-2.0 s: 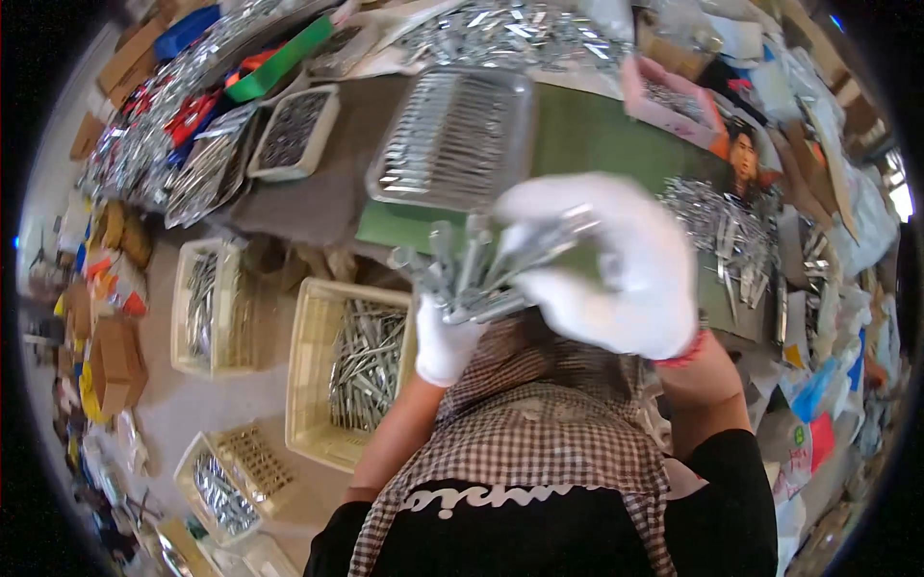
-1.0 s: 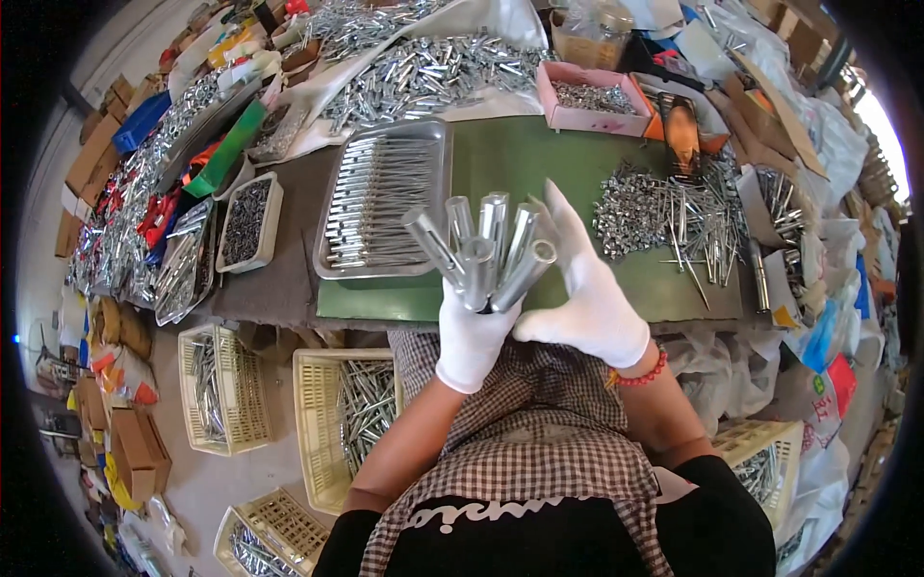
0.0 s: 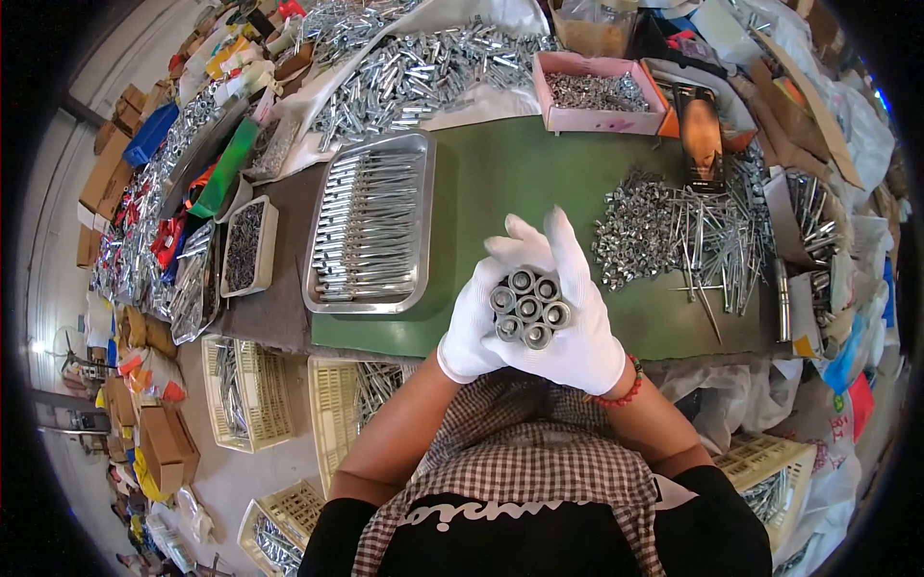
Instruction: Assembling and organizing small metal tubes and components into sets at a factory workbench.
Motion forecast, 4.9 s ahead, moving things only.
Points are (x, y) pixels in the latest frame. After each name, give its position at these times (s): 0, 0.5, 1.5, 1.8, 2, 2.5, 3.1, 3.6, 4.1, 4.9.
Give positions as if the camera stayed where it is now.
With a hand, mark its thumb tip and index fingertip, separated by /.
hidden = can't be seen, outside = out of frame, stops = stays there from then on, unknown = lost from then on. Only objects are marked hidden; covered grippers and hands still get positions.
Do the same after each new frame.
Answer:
bundle of silver metal tubes: (528, 306) (530, 167) (509, 140) (518, 140) (523, 151) (518, 163) (513, 168) (473, 163) (502, 168) (502, 168)
left hand: (521, 292)/(525, 260) (522, 180)/(532, 155) (533, 166)/(499, 116) (544, 168)/(511, 122) (551, 180)/(521, 133) (554, 156)/(518, 112) (556, 155)/(528, 117) (561, 173)/(530, 125) (426, 302)/(419, 275) (464, 374)/(461, 363)
right hand: (495, 329)/(552, 209) (675, 326)/(708, 269) (680, 327)/(690, 292) (678, 325)/(686, 295) (675, 323)/(683, 295) (678, 317)/(684, 294) (678, 314)/(684, 295) (676, 313)/(682, 295) (699, 307)/(699, 293) (588, 194)/(586, 173)

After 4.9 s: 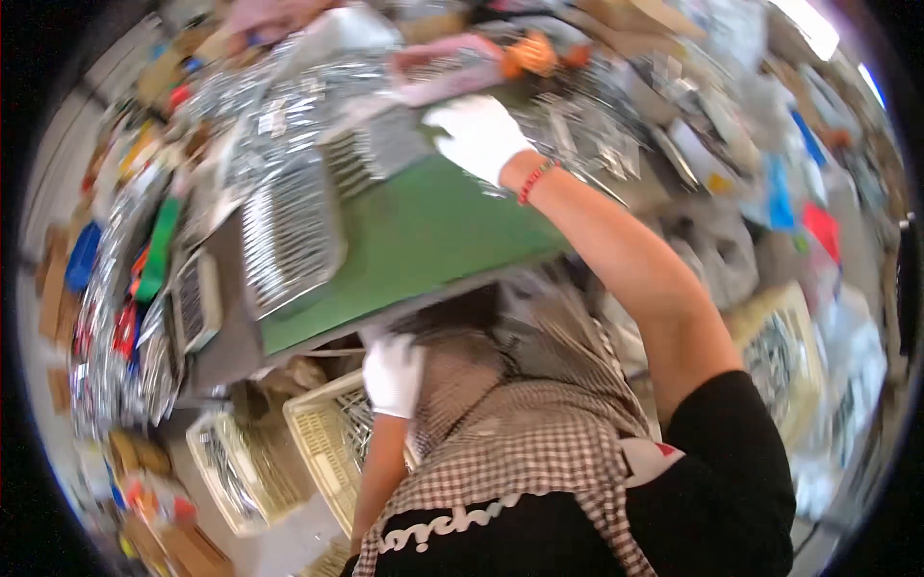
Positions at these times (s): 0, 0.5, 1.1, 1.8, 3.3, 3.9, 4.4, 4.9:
bundle of silver metal tubes: hidden hidden hidden hidden hidden (679, 293) (613, 299) (606, 330)
left hand: (413, 349)/(406, 341) (528, 316)/(529, 305) (490, 335)/(493, 318) (512, 326)/(515, 310) (530, 336)/(535, 324) (627, 314)/(629, 277) (597, 268)/(619, 280) (609, 309)/(620, 309)
right hand: (443, 137)/(437, 123) (793, 374)/(793, 372) (746, 350)/(765, 354) (679, 407)/(706, 371) (703, 409)/(697, 402) (703, 320)/(692, 310) (654, 346)/(657, 328) (744, 403)/(744, 417)

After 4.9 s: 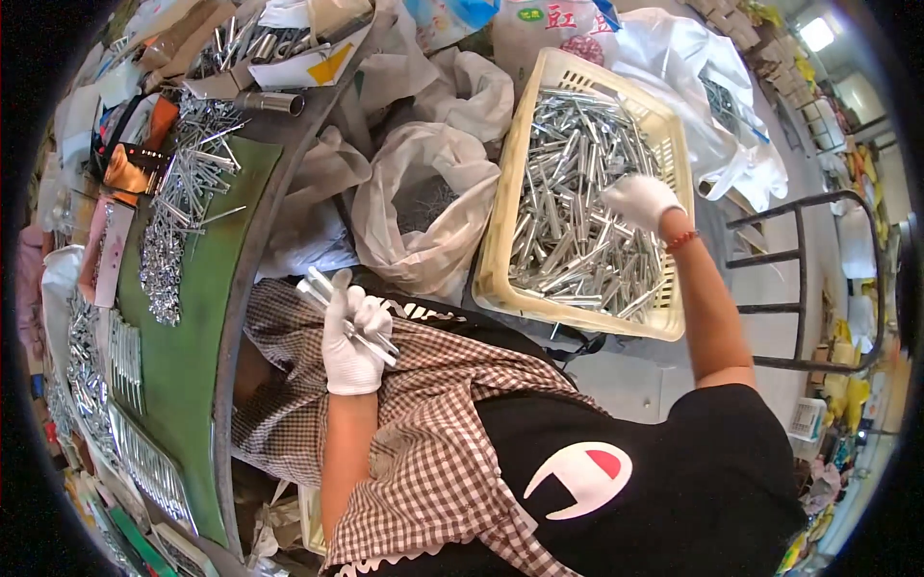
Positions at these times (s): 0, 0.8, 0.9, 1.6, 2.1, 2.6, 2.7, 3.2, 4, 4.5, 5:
bundle of silver metal tubes: (348, 316) (361, 317) (363, 317) (349, 320) (376, 325) (380, 324) (380, 324) (378, 323) (366, 322) (318, 316) (316, 322)
left hand: (329, 299)/(342, 284) (363, 298)/(367, 290) (362, 295)/(370, 285) (334, 298)/(344, 275) (365, 307)/(371, 283) (375, 306)/(380, 288) (375, 306)/(380, 289) (376, 305)/(381, 289) (352, 306)/(357, 284) (300, 328)/(308, 283) (309, 314)/(326, 286)
right hand: (589, 202)/(606, 212) (567, 262)/(559, 261) (593, 238)/(586, 232) (376, 292)/(347, 262) (573, 243)/(574, 234) (588, 272)/(583, 262) (584, 273)/(580, 263) (574, 273)/(569, 262) (610, 177)/(593, 171) (372, 319)/(334, 285) (360, 365)/(319, 304)

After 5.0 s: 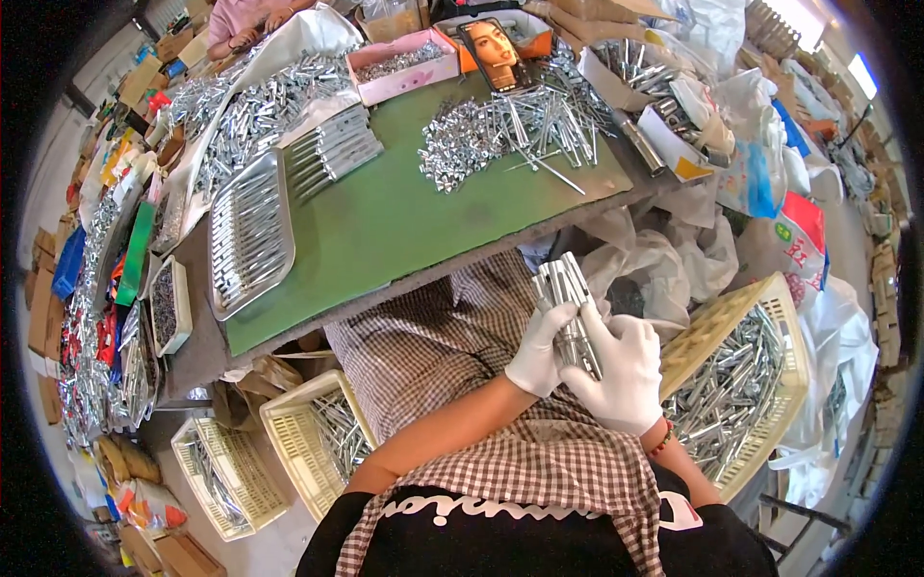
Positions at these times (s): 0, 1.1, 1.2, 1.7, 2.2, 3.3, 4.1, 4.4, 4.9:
bundle of silver metal tubes: (569, 314) (323, 200) (328, 216) (338, 215) (299, 242) (306, 319) (283, 336) (278, 345) (285, 349)
thin metal rod with cylindrical head: hidden hidden hidden hidden hidden (195, 186) (198, 241) (193, 233) (205, 250)
left hand: (569, 304)/(588, 299) (335, 207)/(291, 182) (305, 217)/(295, 184) (380, 234)/(361, 203) (345, 243)/(300, 236) (271, 326)/(279, 306) (273, 344)/(275, 323) (262, 350)/(264, 331) (261, 336)/(274, 320)
right hand: (572, 370)/(592, 310) (324, 248)/(300, 136) (316, 250)/(285, 174) (312, 205)/(308, 188) (256, 235)/(237, 198) (199, 200)/(186, 168) (205, 254)/(188, 222) (203, 244)/(189, 218) unknown

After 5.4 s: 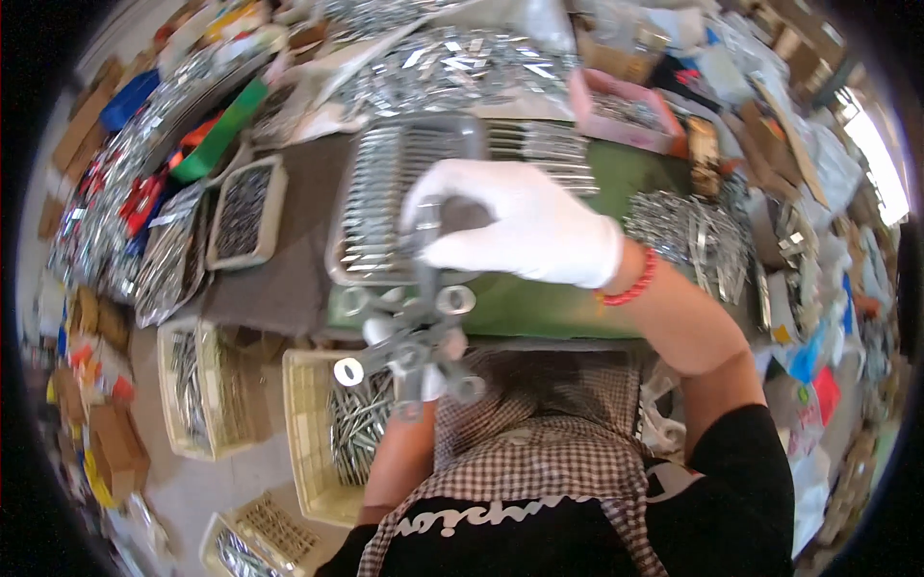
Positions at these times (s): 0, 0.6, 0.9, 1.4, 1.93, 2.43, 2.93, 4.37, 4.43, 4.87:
bundle of silver metal tubes: (410, 343) (459, 321) (463, 316) (479, 317) (482, 315) (484, 315) (489, 317) (409, 306) (411, 305) (434, 302)
thin metal rod with cylindrical head: hidden hidden (393, 187) (414, 211) (425, 235) (424, 226) (430, 255) hidden hidden hidden
thin metal rod with cylindrical head: hidden hidden hidden hidden hidden hidden hidden (453, 148) (480, 133) (585, 156)
left hand: (376, 303)/(392, 294) (406, 289)/(429, 282) (407, 280)/(428, 286) (479, 308)/(470, 267) (473, 294)/(469, 266) (462, 289)/(465, 266) (467, 296)/(462, 272) (379, 305)/(397, 270) (389, 300)/(404, 270) (421, 290)/(420, 289)
right hand: (442, 252)/(422, 217) (390, 217)/(395, 209) (402, 202)/(393, 185) (436, 228)/(389, 180) (449, 246)/(412, 219) (448, 243)/(419, 214) (436, 274)/(408, 248) (453, 152)/(450, 133) (482, 140)/(479, 121) (610, 146)/(599, 47)

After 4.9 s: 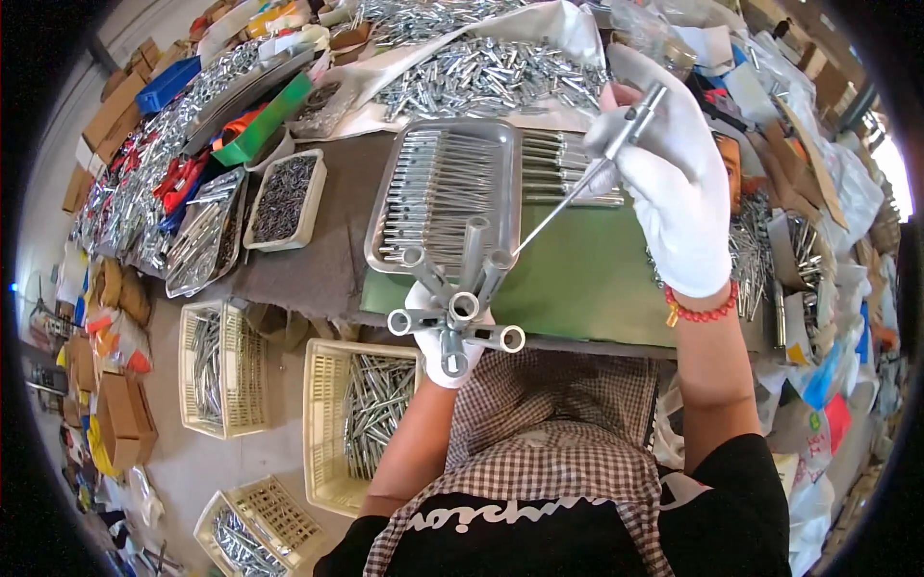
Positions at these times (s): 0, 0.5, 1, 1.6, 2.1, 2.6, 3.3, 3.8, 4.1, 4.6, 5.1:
bundle of silver metal tubes: (458, 300) (437, 306) (439, 312) (473, 311) (478, 298) (464, 303) (427, 309) (484, 302) (481, 299) (477, 288) (489, 290)
thin metal rod with cylindrical head: (599, 163) (504, 220) (490, 241) hidden hidden hidden hidden hidden hidden hidden hidden
thin metal rod with cylindrical head: hidden hidden hidden hidden (443, 147) (488, 247) (446, 283) hidden hidden hidden hidden
left hand: (446, 287)/(445, 286) (465, 292)/(425, 273) (463, 289)/(429, 270) (428, 286)/(448, 277) (480, 291)/(445, 269) (422, 281)/(445, 268) (447, 292)/(434, 270) (437, 285)/(458, 275) (458, 285)/(465, 271) (487, 297)/(450, 263) (501, 301)/(464, 254)
right hand: (620, 154)/(613, 65) (512, 249)/(489, 168) (507, 262)/(467, 207) (426, 199)/(427, 193) (442, 164)/(441, 145) (493, 265)/(472, 215) (470, 293)/(448, 266) (442, 188)/(441, 186) (428, 194)/(430, 186) (424, 200)/(425, 187) (432, 226)/(392, 173)

